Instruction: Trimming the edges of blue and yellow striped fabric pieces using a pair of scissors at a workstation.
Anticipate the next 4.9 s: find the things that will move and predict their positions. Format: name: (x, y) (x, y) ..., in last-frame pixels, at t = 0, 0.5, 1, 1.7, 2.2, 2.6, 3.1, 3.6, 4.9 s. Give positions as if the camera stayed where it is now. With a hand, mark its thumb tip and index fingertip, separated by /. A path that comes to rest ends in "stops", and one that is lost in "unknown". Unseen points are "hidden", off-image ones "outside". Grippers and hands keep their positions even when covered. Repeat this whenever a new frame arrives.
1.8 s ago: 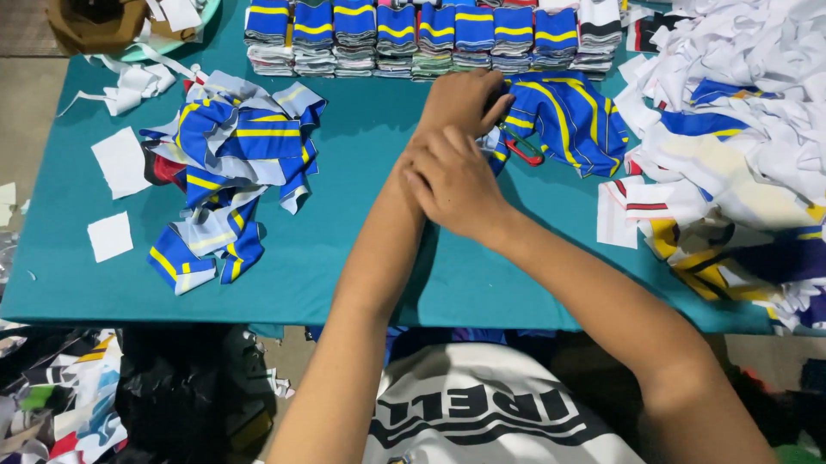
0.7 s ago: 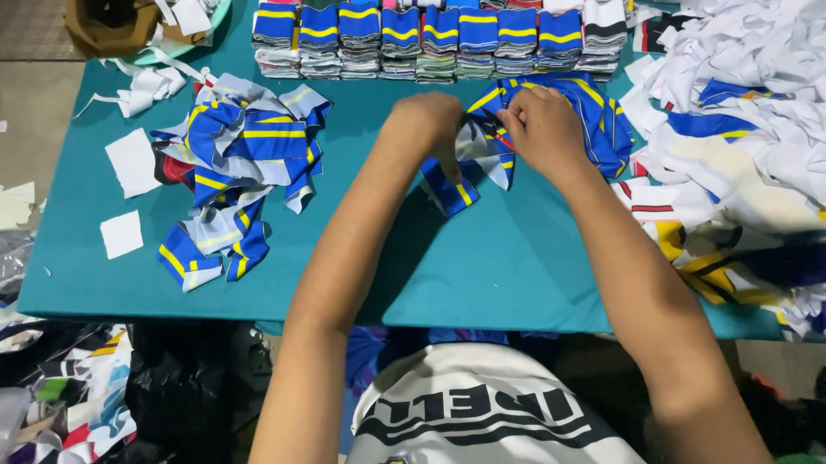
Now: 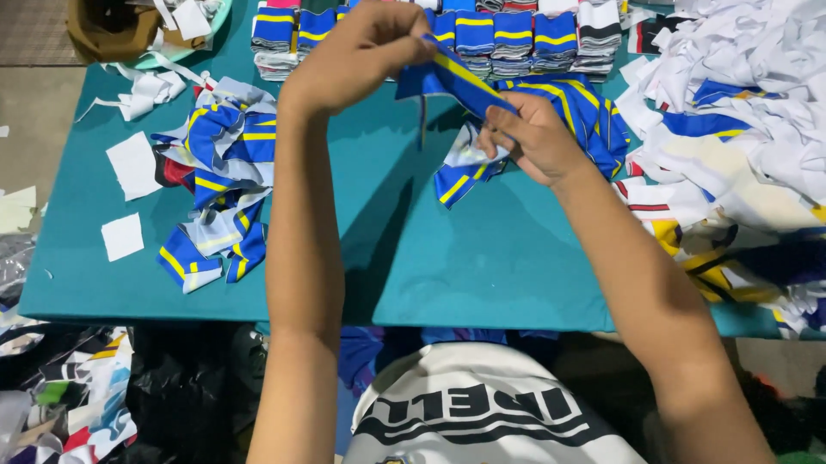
red and green thread snips: (515, 149) (515, 149) (515, 149) (515, 149) (515, 149) (515, 149) (515, 149) (534, 93) (556, 107)
narrow blue and yellow fabric strip: (454, 80) (499, 29) hidden hidden (524, 119) (411, 137) (238, 148) stops
large blue fabric with yellow stripes: (574, 116) (574, 116) (574, 116) (574, 116) (574, 116) (574, 116) (574, 116) (518, 115) (506, 140)
right hand: (487, 113)/(477, 115) (541, 60)/(527, 80) (508, 84)/(492, 97) (528, 86)/(508, 50) (557, 53)/(546, 42) (508, 84)/(496, 81) (501, 119)/(509, 122) (538, 95)/(530, 104) (527, 82)/(521, 69)

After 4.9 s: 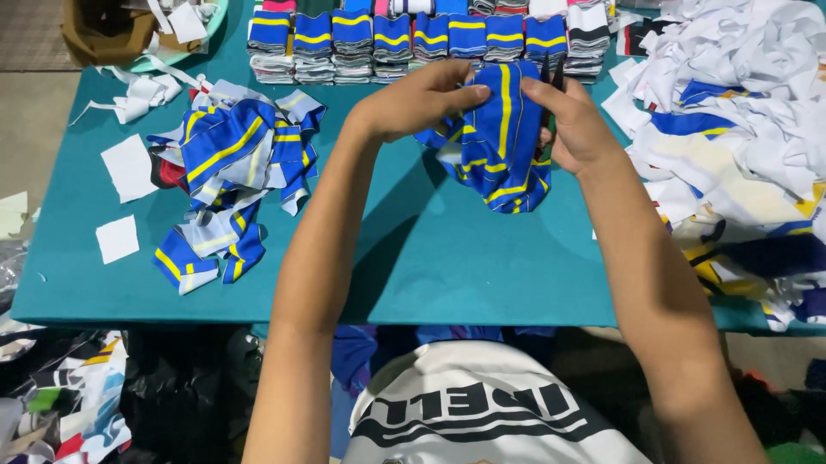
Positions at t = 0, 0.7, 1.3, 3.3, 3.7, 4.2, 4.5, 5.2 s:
red and green thread snips: (551, 101) (587, 71) hidden (589, 108) (589, 92) (545, 127) (565, 128) (599, 88)
large blue fabric with yellow stripes: (501, 139) (485, 132) (475, 86) (472, 86) (459, 131) (453, 132) (442, 125) (443, 113)
left hand: (487, 90)/(489, 98) (441, 40)/(424, 47) (417, 7)/outside (406, 64)/(401, 73) (374, 85)/(357, 96) (367, 80)/(354, 84) (337, 51)/(339, 55) (346, 23)/(344, 26)
right hand: (521, 82)/(515, 70) (533, 81)/(549, 66) (500, 119)/(520, 113) (594, 39)/(574, 52) (572, 51)/(572, 36) (529, 141)/(542, 145) (535, 116)/(543, 120) (577, 49)/(578, 47)

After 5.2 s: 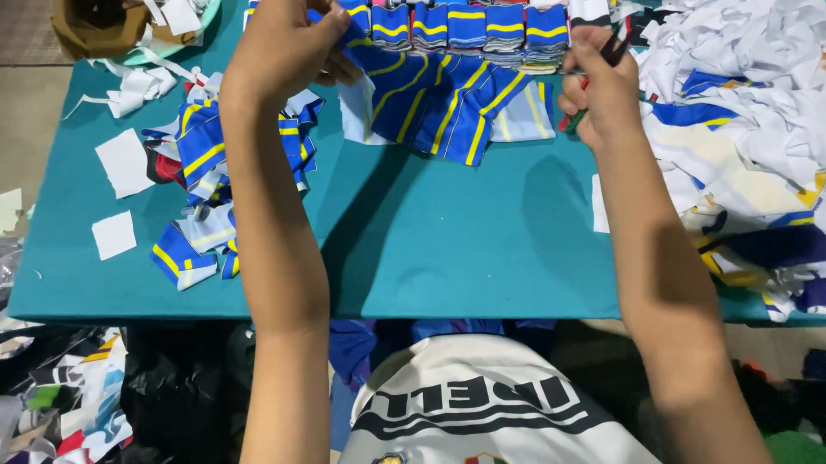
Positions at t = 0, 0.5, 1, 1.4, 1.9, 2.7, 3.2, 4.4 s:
red and green thread snips: (595, 77) (598, 76) (600, 76) (622, 73) (627, 58) (574, 90) (539, 111) (525, 120)
large blue fabric with yellow stripes: (439, 101) (419, 106) (456, 87) (486, 68) (485, 93) (470, 102) (478, 102) (476, 106)
left hand: (341, 15)/(340, 19) (312, 32)/(309, 44) (363, 22)/(373, 8) (416, 62)/(424, 52) (420, 101)/(440, 94) (444, 121)/(447, 99) (445, 124)/(448, 78) (450, 132)/(450, 86)
right hand: (573, 41)/(575, 39) (486, 122)/(495, 125) (579, 54)/(577, 44) (598, 45)/(597, 44) (613, 58)/(607, 58) (517, 116)/(530, 85) (521, 98)/(517, 101) (524, 124)/(515, 114)

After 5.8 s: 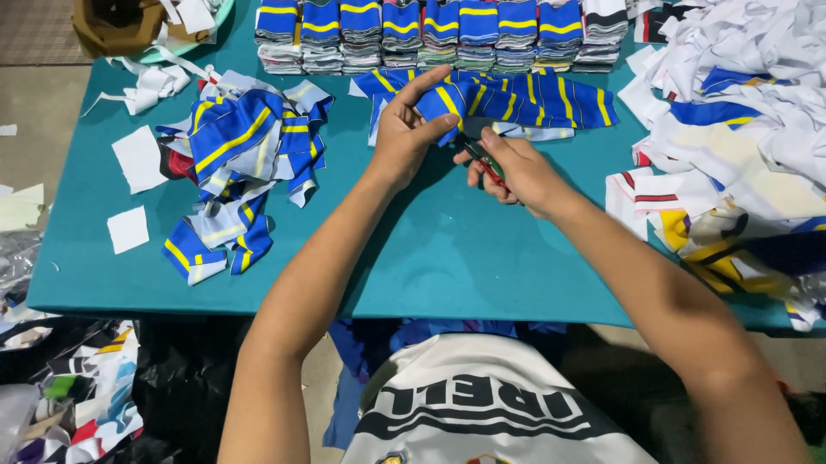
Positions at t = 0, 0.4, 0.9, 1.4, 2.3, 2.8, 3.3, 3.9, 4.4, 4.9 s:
left hand: (456, 119)/(447, 71) (457, 120)/(449, 74) (457, 119)/(452, 80) (465, 127)/(463, 92) (473, 131)/(469, 87) (474, 133)/(470, 86) (472, 131)/(463, 78) (476, 138)/(463, 73) (480, 141)/(462, 71) (483, 143)/(465, 72)
right hand: (483, 130)/(456, 161) (492, 121)/(461, 156) (486, 131)/(463, 159) (488, 133)/(468, 149) (486, 131)/(475, 153) (487, 129)/(481, 154) (487, 130)/(476, 155) (488, 129)/(485, 155) stops

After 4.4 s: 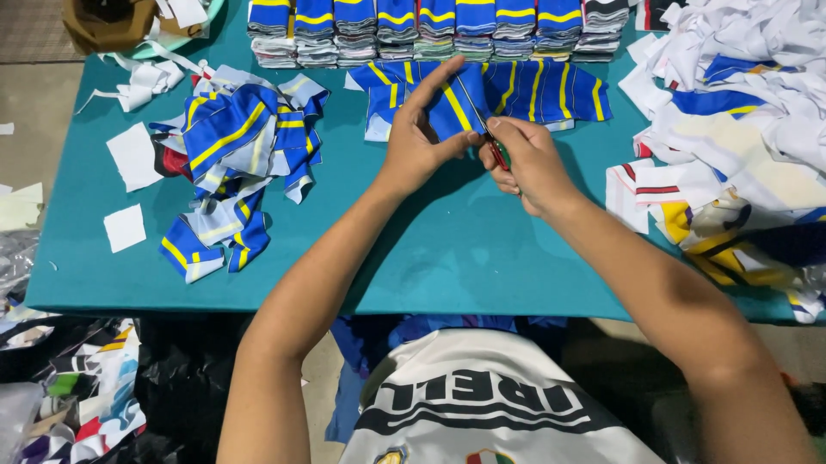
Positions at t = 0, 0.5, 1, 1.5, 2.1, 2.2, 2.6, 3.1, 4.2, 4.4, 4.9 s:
left hand: (478, 134)/(460, 62) (482, 137)/(463, 64) (486, 141)/(469, 64) (488, 147)/(470, 64) (495, 158)/(481, 72) (493, 154)/(480, 71) (470, 120)/(471, 77) (480, 132)/(463, 64) (493, 149)/(471, 65) (493, 152)/(471, 65) (497, 161)/(483, 72)
right hand: (488, 121)/(485, 146) (489, 121)/(485, 147) (487, 122)/(485, 149) (490, 120)/(489, 147) (495, 117)/(495, 145) (495, 117)/(493, 146) (493, 119)/(483, 145) (490, 120)/(486, 145) (496, 115)/(501, 143) stops

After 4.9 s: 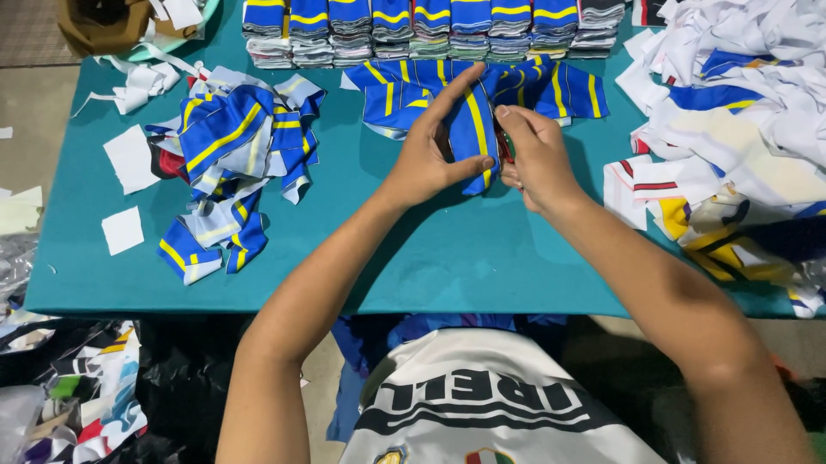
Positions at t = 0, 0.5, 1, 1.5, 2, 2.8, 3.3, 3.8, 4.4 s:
red and green thread snips: (503, 143) (494, 142) (496, 144) (495, 144) (499, 143) (504, 143) (504, 141) (506, 141) (530, 109)
left hand: (494, 159)/(478, 69) (467, 122)/(463, 79) (483, 139)/(469, 68) (481, 141)/(466, 64) (485, 145)/(472, 65) (491, 164)/(487, 73) (492, 163)/(486, 72) (494, 169)/(489, 74) (450, 102)/(451, 64)
right hand: (497, 108)/(496, 135) (488, 115)/(479, 143) (490, 110)/(485, 141) (489, 111)/(486, 142) (491, 109)/(488, 143) (495, 105)/(493, 137) (497, 104)/(492, 131) (498, 103)/(492, 131) (499, 101)/(506, 111)

